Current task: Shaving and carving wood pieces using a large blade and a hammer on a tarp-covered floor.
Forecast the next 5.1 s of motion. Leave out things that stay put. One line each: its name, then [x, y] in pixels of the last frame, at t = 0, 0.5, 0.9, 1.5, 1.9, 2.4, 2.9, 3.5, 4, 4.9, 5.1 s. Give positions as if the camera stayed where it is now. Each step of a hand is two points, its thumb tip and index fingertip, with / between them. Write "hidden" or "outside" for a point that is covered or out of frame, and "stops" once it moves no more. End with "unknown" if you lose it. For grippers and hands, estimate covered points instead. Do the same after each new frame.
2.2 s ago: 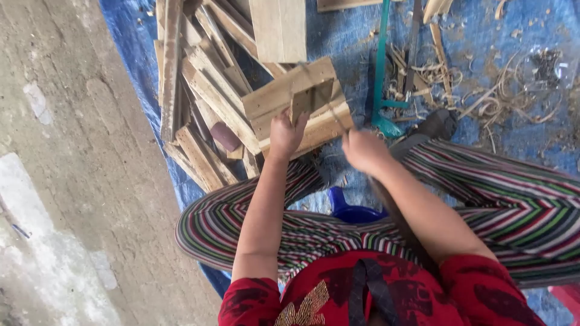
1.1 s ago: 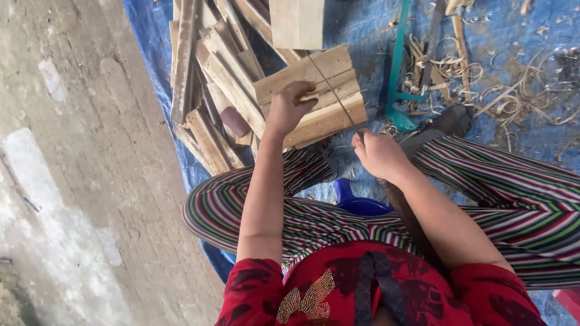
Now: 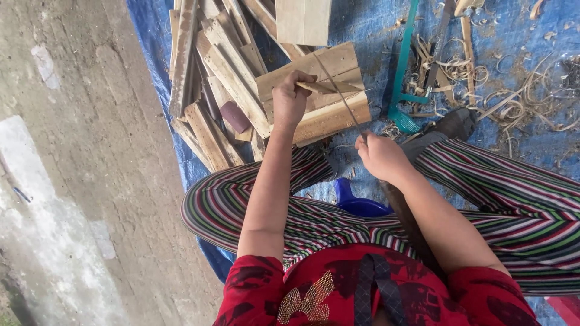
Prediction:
long-handled hooked blade: [361, 131] [356, 138] [361, 131] [350, 133] [350, 137] [346, 138] [352, 134] [348, 135] [351, 128] [362, 124] [356, 126]
thin flat wooden slat: [328, 88] [327, 86] [326, 88] [324, 87] [324, 85] [322, 88] [326, 91] [323, 85] [321, 84] stops
left hand: [306, 83]/[311, 78] [306, 84]/[313, 79] [303, 83]/[308, 81] [301, 83]/[309, 80] [298, 86]/[306, 80] [293, 87]/[302, 82] [303, 91]/[307, 78] [297, 88]/[302, 74] [291, 85]/[298, 73] [282, 83]/[287, 76] [294, 89]/[291, 75]
right hand: [356, 146]/[361, 142] [354, 154]/[354, 152] [357, 147]/[359, 146] [349, 146]/[349, 143] [347, 151]/[349, 148] [346, 148]/[345, 145] [349, 144]/[355, 138] [348, 151]/[350, 146] [352, 142]/[356, 138] [360, 133]/[367, 135] [354, 137]/[358, 139]

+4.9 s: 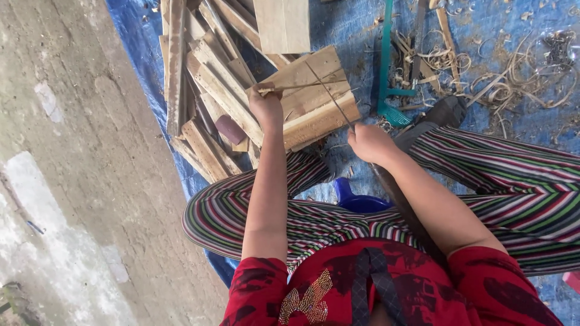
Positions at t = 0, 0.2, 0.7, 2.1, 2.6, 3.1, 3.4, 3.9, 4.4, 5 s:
long-handled hooked blade: [350, 125] [344, 128] [349, 128] [351, 131] [333, 144] [353, 130] [335, 146] [348, 139] [331, 146] [353, 135]
thin flat wooden slat: [302, 86] [304, 89] [318, 93] [316, 122] [312, 114] [316, 113] [311, 105] [306, 106] [306, 98] [308, 101]
left hand: [269, 94]/[273, 87] [281, 99]/[277, 86] [293, 112]/[304, 102] [302, 141]/[304, 155] [298, 137]/[300, 150] [296, 136]/[295, 138] [292, 127]/[296, 114] [285, 116]/[293, 106] [281, 108]/[281, 107] [282, 109]/[292, 101]
right hand: [349, 134]/[357, 135] [342, 138]/[348, 140] [351, 141]/[357, 137] [358, 145]/[363, 139] [344, 160]/[346, 151] [353, 145]/[361, 140] [343, 157]/[344, 146] [350, 153]/[356, 151] [339, 161]/[342, 149] [357, 144]/[364, 142]

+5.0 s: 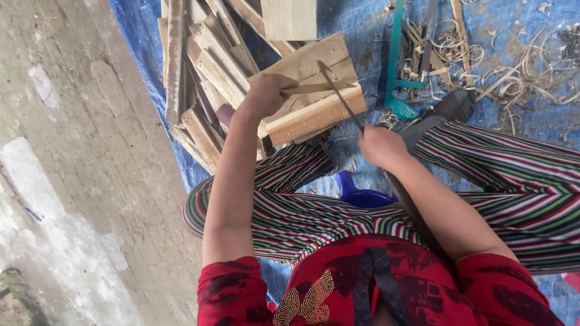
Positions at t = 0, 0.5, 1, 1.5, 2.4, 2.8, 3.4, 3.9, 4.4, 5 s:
long-handled hooked blade: [359, 125] [352, 128] [380, 113] [431, 129] [422, 123] [432, 119] [418, 122] [411, 119] [411, 119] [367, 146]
thin flat wooden slat: [314, 88] [313, 81] [303, 70] [311, 108] [335, 88] [344, 92] [329, 91] [333, 95] [345, 98] [327, 138]
left hand: [286, 96]/[298, 88] [312, 83]/[286, 55] [277, 73]/[256, 68] [233, 91]/[228, 59] [288, 71]/[323, 32] [256, 82]/[291, 27] [285, 77]/[285, 39] [293, 67]/[291, 60] [332, 71]/[334, 68] [332, 108]/[339, 108]
right hand: [363, 135]/[370, 133] [353, 139]/[359, 138] [380, 125]/[390, 122] [415, 142]/[410, 94] [409, 132]/[408, 130] [419, 129]/[416, 127] [403, 128]/[401, 92] [397, 130]/[394, 120] [400, 131]/[394, 124] [369, 158]/[373, 146]

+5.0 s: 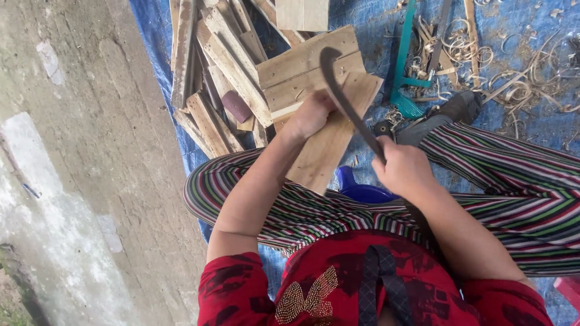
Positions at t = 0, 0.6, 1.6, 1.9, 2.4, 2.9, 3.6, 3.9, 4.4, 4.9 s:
long-handled hooked blade: [373, 144] [372, 134] [356, 158] [351, 161] [381, 127] [354, 152] [387, 125] [367, 141] [403, 114] [409, 130]
thin flat wooden slat: [333, 134] [326, 146] [337, 126] [340, 127] [328, 149] [327, 135] [321, 142] [322, 142] [325, 151] [332, 142]
left hand: [341, 103]/[347, 104] [342, 115]/[343, 105] [341, 105]/[347, 123] [347, 138]/[359, 119] [341, 138]/[342, 139] [343, 127]/[330, 136] [327, 120]/[332, 121] [324, 119]/[328, 116] [327, 130]/[332, 127] [329, 105]/[359, 141]
right hand: [375, 156]/[380, 144] [380, 153]/[381, 141] [357, 168]/[362, 167] [356, 172]/[366, 166] [384, 149]/[393, 135] [360, 165]/[369, 158] [388, 143]/[394, 132] [372, 157]/[378, 142] [400, 128]/[408, 127] [398, 146]/[396, 130]

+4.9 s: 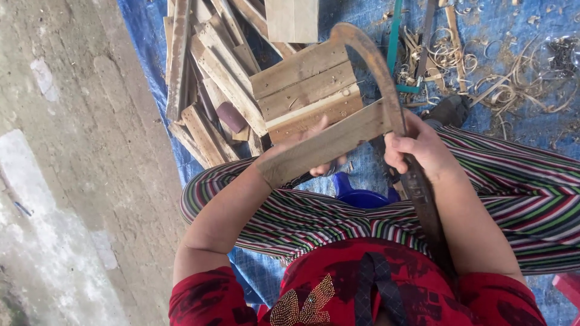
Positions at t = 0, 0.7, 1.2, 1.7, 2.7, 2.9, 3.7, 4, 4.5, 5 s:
long-handled hooked blade: [399, 129] [363, 141] [344, 156] [361, 137] [349, 140] [409, 114] [365, 129] [352, 131] [350, 132] [347, 129]
thin flat wooden slat: [326, 143] [347, 113] [332, 118] [331, 118] [320, 113] [308, 110] [311, 90] [309, 95] stops
left hand: [322, 107]/[352, 142] [324, 133]/[322, 119] [316, 136]/[316, 129] [311, 135]/[310, 121] [300, 127]/[299, 114] [281, 131]/[283, 113] [303, 99]/[298, 92] [295, 96]/[297, 89] [290, 95]/[291, 95] [291, 95]/[293, 99]
right hand: [389, 144]/[386, 129] [358, 152]/[363, 135] [345, 164]/[351, 158] [361, 146]/[360, 141] [352, 154]/[353, 149] [399, 124]/[395, 126] [354, 135]/[353, 149] [342, 139]/[348, 155] [346, 136]/[347, 138] [343, 138]/[346, 144]

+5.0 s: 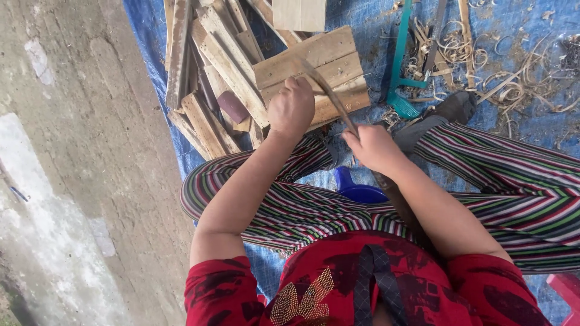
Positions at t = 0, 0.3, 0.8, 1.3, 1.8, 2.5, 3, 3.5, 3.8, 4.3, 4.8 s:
long-handled hooked blade: [352, 128] [359, 128] [361, 130] [355, 130] [356, 126] [354, 127] [353, 126] [355, 127] [366, 120] [352, 130] [350, 135]
thin flat wooden slat: [317, 92] [317, 94] [318, 93] [320, 95] [322, 95] [318, 96] [322, 99] [323, 99] [322, 92] [326, 95] [331, 97]
left hand: [295, 90]/[297, 94] [298, 91]/[298, 95] [299, 90]/[298, 95] [301, 90]/[299, 95] [300, 91]/[302, 97] [309, 106]/[303, 101] [308, 102]/[306, 100] [306, 102]/[304, 103] [311, 106]/[302, 108] [321, 113]/[312, 112] [324, 116]/[315, 112]
right hand: [348, 137]/[350, 142] [351, 135]/[351, 139] [353, 135]/[353, 139] [347, 135]/[356, 141] [350, 131]/[347, 140] [347, 136]/[340, 145] [356, 134]/[360, 138] [356, 133]/[364, 140] [367, 127]/[365, 132] [351, 135]/[351, 134] [345, 144]/[345, 144]

